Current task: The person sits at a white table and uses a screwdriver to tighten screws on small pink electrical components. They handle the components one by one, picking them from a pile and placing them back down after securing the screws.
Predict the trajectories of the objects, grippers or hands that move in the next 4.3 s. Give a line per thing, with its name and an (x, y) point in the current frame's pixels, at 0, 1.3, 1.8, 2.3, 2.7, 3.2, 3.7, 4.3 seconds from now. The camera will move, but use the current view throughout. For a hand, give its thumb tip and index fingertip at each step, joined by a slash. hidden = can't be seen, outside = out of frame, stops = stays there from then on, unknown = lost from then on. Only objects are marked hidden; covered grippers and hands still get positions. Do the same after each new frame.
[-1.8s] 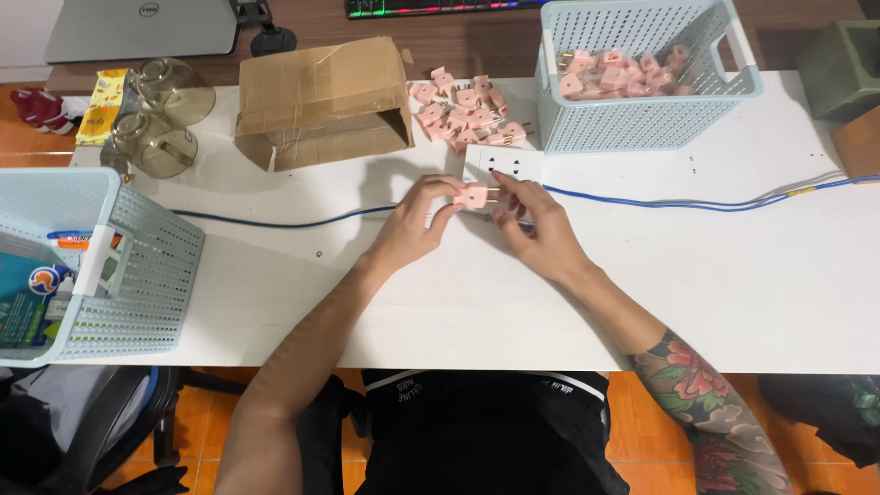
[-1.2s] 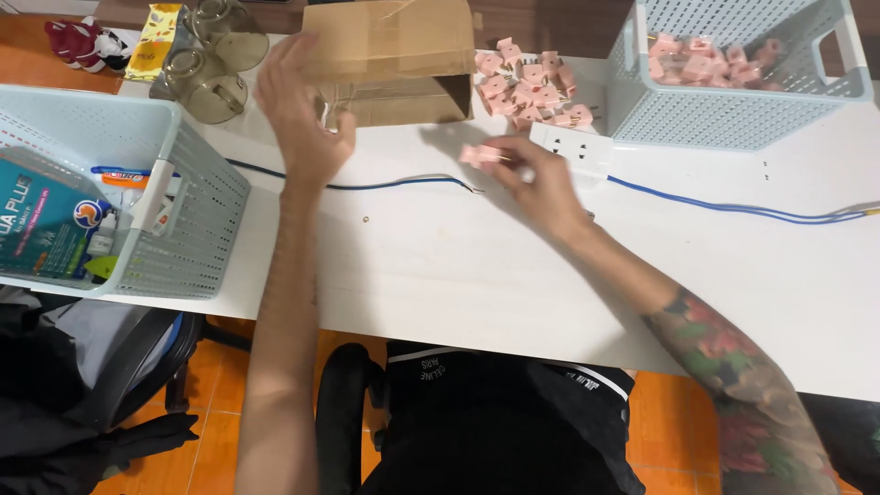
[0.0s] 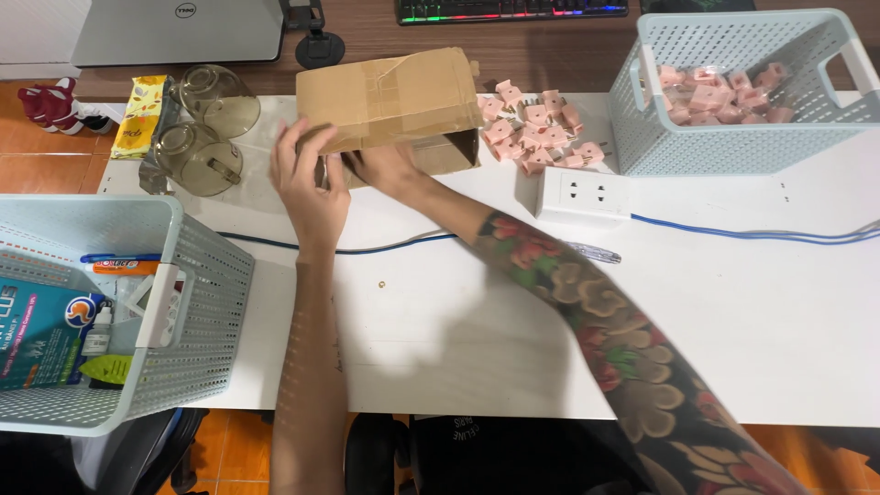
dark blue cable with stripped ends: (351, 252) (374, 229) stops
left hand: (332, 149)/(334, 128) (564, 255)/(547, 261) (562, 261)/(547, 264) stops
right hand: (340, 147)/(346, 134) (576, 259)/(569, 251) (573, 266)/(569, 261) (576, 264)/(573, 250) (575, 261)/(573, 252) stops

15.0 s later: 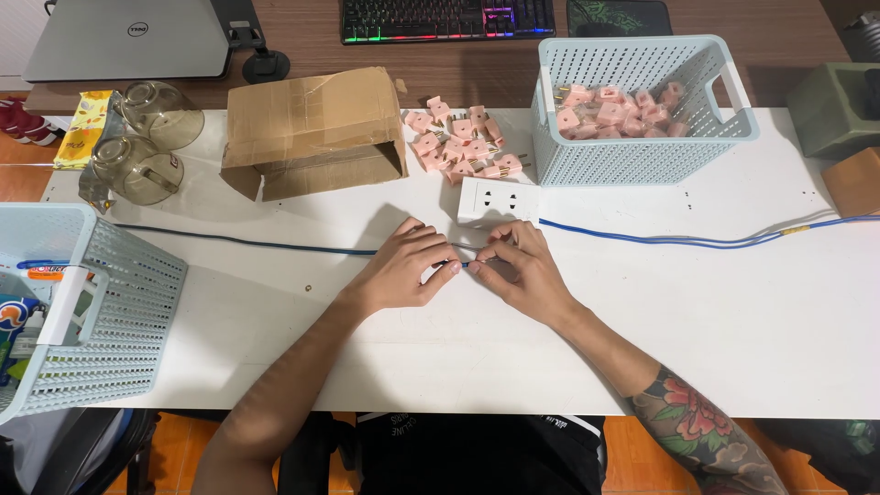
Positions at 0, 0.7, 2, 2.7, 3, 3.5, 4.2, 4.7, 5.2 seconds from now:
left hand: (458, 265)/(448, 270) (458, 262)/(444, 267) (443, 261)/(431, 269) (447, 260)/(429, 270) (447, 258)/(432, 267) (453, 267)/(439, 271) (444, 259)/(429, 266) (444, 255)/(433, 257) (448, 249)/(441, 260)

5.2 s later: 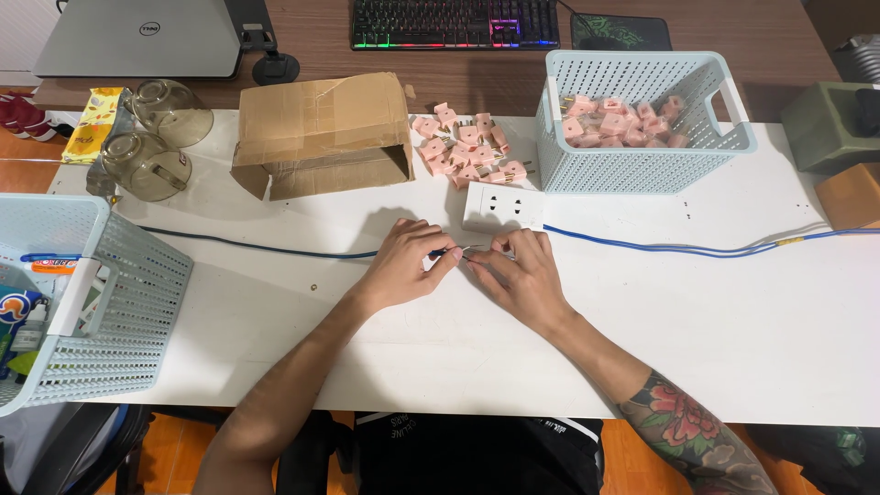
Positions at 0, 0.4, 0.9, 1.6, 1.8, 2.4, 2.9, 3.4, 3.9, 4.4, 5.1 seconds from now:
dark blue cable with stripped ends: (291, 252) (292, 253) (291, 255) (293, 250) (294, 252) (272, 253) (289, 254) stops
clear-handled screwdriver: hidden hidden hidden hidden hidden (488, 256) (499, 252) (508, 245) (557, 216) (555, 224) (552, 224)
pink two-pin plug: (492, 177) (492, 177) (492, 177) (492, 177) (492, 177) (492, 177) (479, 185) (466, 192) (453, 200) (475, 238) (490, 250)
left hand: (456, 252)/(448, 262) (456, 249)/(450, 261) (448, 243)/(440, 256) (455, 260)/(445, 271) (456, 262)/(445, 274) (419, 239)/(418, 232) (498, 179)/(498, 170) (495, 176)/(495, 166) (442, 197)/(452, 178) (484, 260)/(484, 222) (485, 260)/(501, 244)
right hand: (474, 264)/(478, 259) (473, 262)/(474, 260) (473, 262)/(478, 256) (478, 255)/(484, 252) (475, 255)/(481, 254) (489, 268)/(498, 252) (501, 260)/(509, 250) (512, 251)/(515, 241) (538, 222)/(552, 210) (552, 229)/(562, 198) (553, 227)/(561, 197)

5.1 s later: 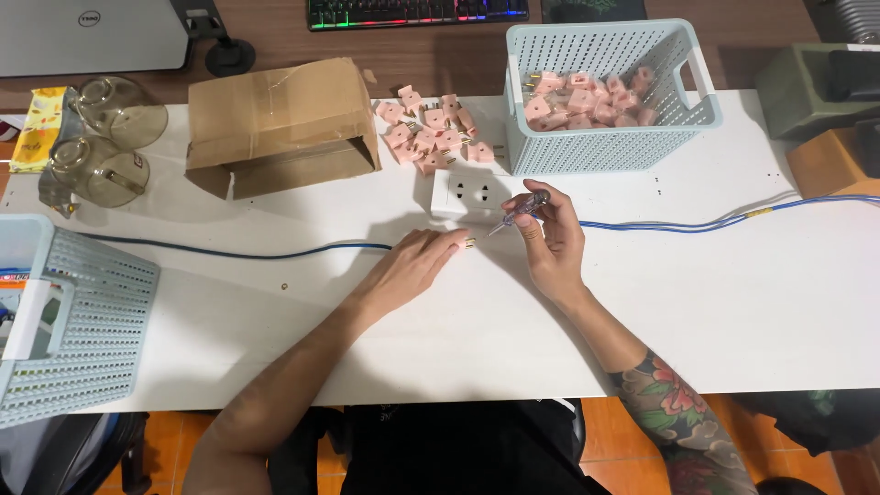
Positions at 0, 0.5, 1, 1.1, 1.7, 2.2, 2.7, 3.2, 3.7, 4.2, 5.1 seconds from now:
clear-handled screwdriver: (518, 212) (513, 212) (506, 219) (507, 218) (475, 244) (474, 246) (473, 250) stops
pink two-pin plug: (458, 241) (457, 261) stops
left hand: (456, 250)/(471, 232) (459, 277)/(470, 246) (461, 281)/(466, 253) (461, 278)/(467, 256) (463, 281)/(452, 265) stops
right hand: (520, 215)/(526, 184) (512, 215)/(520, 183) (510, 220)/(517, 189) (512, 223)/(515, 189) (475, 250)/(470, 226) (475, 250)/(466, 225) (476, 254)/(468, 224) (478, 254)/(472, 221) (478, 254)/(468, 232) (472, 260)/(469, 239) (465, 260)/(465, 237)

